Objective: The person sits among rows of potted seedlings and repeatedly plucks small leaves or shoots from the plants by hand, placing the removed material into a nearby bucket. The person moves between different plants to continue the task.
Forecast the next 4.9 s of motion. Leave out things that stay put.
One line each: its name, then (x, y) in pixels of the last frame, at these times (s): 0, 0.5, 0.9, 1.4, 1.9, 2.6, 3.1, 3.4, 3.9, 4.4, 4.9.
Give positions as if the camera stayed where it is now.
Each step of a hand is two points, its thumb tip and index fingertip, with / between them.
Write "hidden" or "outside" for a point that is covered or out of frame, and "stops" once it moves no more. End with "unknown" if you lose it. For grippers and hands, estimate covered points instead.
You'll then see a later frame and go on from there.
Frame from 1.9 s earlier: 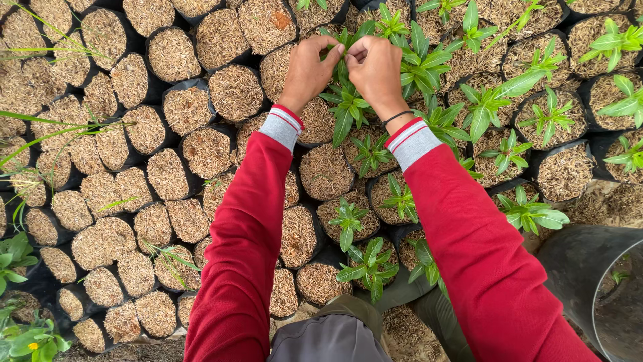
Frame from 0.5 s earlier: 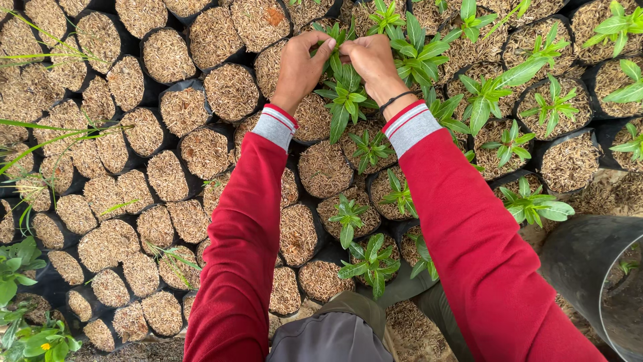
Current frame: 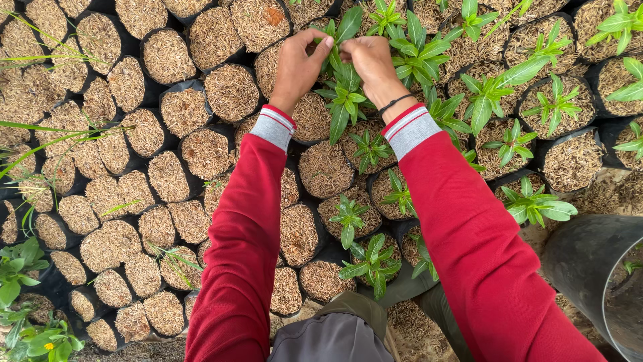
left hand: (330, 42)/(328, 42) (324, 40)/(318, 30) (331, 26)/(323, 23) (328, 35)/(327, 13) (322, 40)/(322, 20) (323, 39)/(314, 13) (320, 35)/(310, 13) (319, 36)/(310, 14) (320, 37)/(312, 13) (327, 43)/(318, 17) (324, 41)/(317, 16)
right hand: (344, 45)/(339, 51) (367, 37)/(359, 42) (332, 50)/(335, 43) (336, 45)/(338, 42) (339, 43)/(343, 44) (377, 23)/(372, 29) (383, 14)/(354, 19) (361, 25)/(347, 29) (332, 44)/(327, 34) (337, 42)/(340, 42) (339, 52)/(338, 44)

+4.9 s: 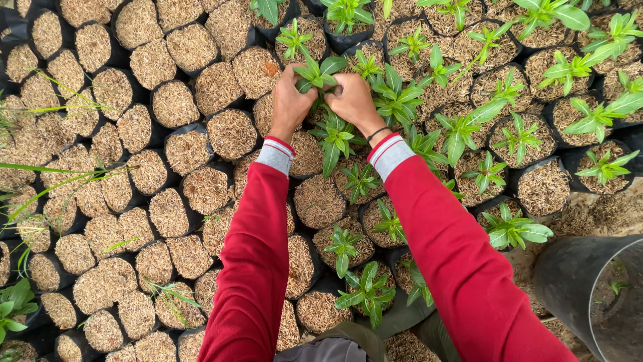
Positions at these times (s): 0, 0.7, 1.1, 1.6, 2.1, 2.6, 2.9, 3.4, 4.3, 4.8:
left hand: (314, 87)/(306, 67) (315, 90)/(307, 69) (314, 91)/(307, 70) (315, 89)/(308, 68) (316, 90)/(309, 69) (316, 89)/(303, 70) (316, 85)/(301, 67) (320, 102)/(317, 77) (302, 100)/(302, 93) (311, 91)/(313, 87)
right hand: (328, 95)/(326, 89) (325, 96)/(327, 89) (322, 94)/(324, 88) (325, 96)/(328, 89) (327, 88)/(330, 85) (344, 79)/(343, 83) (342, 79)/(341, 76) (357, 59)/(352, 73) (324, 94)/(318, 90) (320, 92)/(323, 90)

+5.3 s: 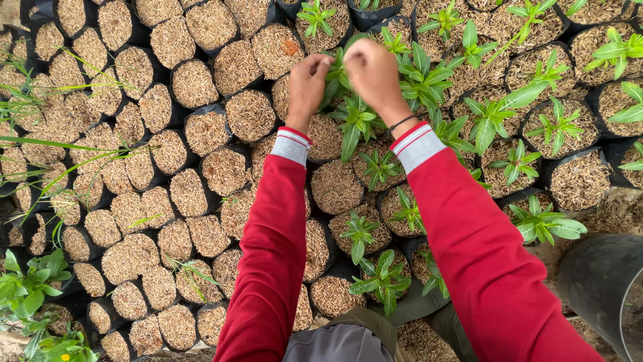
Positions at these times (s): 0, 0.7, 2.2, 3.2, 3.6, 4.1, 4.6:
left hand: (329, 58)/(334, 57) (326, 60)/(317, 37) (333, 70)/(327, 55) (323, 77)/(334, 76) (325, 82)/(330, 80) (328, 82)/(338, 80) (334, 74)/(334, 66)
right hand: (350, 56)/(348, 62) (361, 64)/(358, 62) (343, 74)/(344, 72) (356, 65)/(354, 65) (340, 82)/(347, 72) (350, 79)/(347, 74) (349, 79)/(348, 75)

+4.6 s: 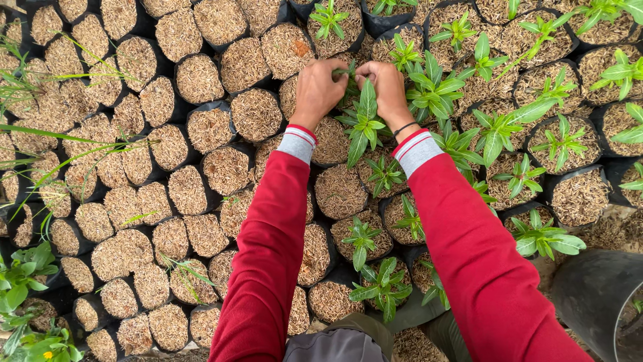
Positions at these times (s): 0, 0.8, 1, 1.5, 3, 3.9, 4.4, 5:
left hand: (345, 74)/(345, 66) (346, 84)/(348, 77) (345, 84)/(348, 78) (345, 83)/(348, 78) (347, 75)/(345, 72) (363, 32)/(349, 42) (537, 254)/(541, 252) outside
right hand: (358, 80)/(357, 76) (355, 84)/(360, 76) (356, 85)/(360, 78) (357, 82)/(361, 77) (359, 79)/(360, 78) outside outside unknown

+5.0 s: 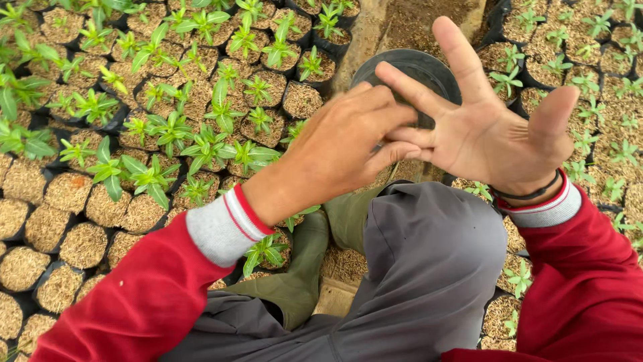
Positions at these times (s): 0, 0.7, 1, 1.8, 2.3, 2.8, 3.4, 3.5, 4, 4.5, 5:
left hand: (414, 154)/(409, 125) (353, 110)/(344, 135) (269, 152)/(269, 142) (292, 200)/(299, 185) (289, 197)/(289, 187) (298, 190)/(291, 182) (297, 173)/(295, 163) (297, 173)/(296, 167) (299, 176)/(300, 174) stops
right hand: (577, 88)/(443, 25) (373, 85)/(307, 67) (319, 156)/(304, 146) (313, 141)/(305, 143) (308, 162)/(301, 161) (303, 166)/(302, 159) (306, 172)/(305, 166) (305, 169)/(306, 166) (306, 176)/(305, 173) stops

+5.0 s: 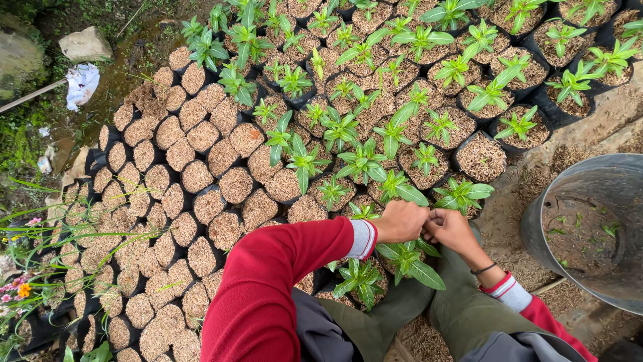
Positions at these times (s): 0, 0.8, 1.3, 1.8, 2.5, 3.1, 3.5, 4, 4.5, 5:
left hand: (417, 227)/(419, 221) (421, 218)/(421, 204) (404, 224)/(401, 215) (413, 216)/(401, 215) (403, 222)/(402, 223) (417, 220)/(412, 220) (417, 223)/(414, 222) (418, 226)/(417, 225) (416, 228)/(417, 228) (411, 226)/(413, 225)
right hand: (424, 220)/(423, 222) (530, 201)/(524, 197) (485, 237)/(482, 225) (423, 259)/(408, 244) (442, 217)/(434, 213) (431, 224)/(430, 217) (426, 226)/(431, 220) (429, 223)/(431, 220) (430, 220)/(430, 220) (466, 222)/(466, 217)

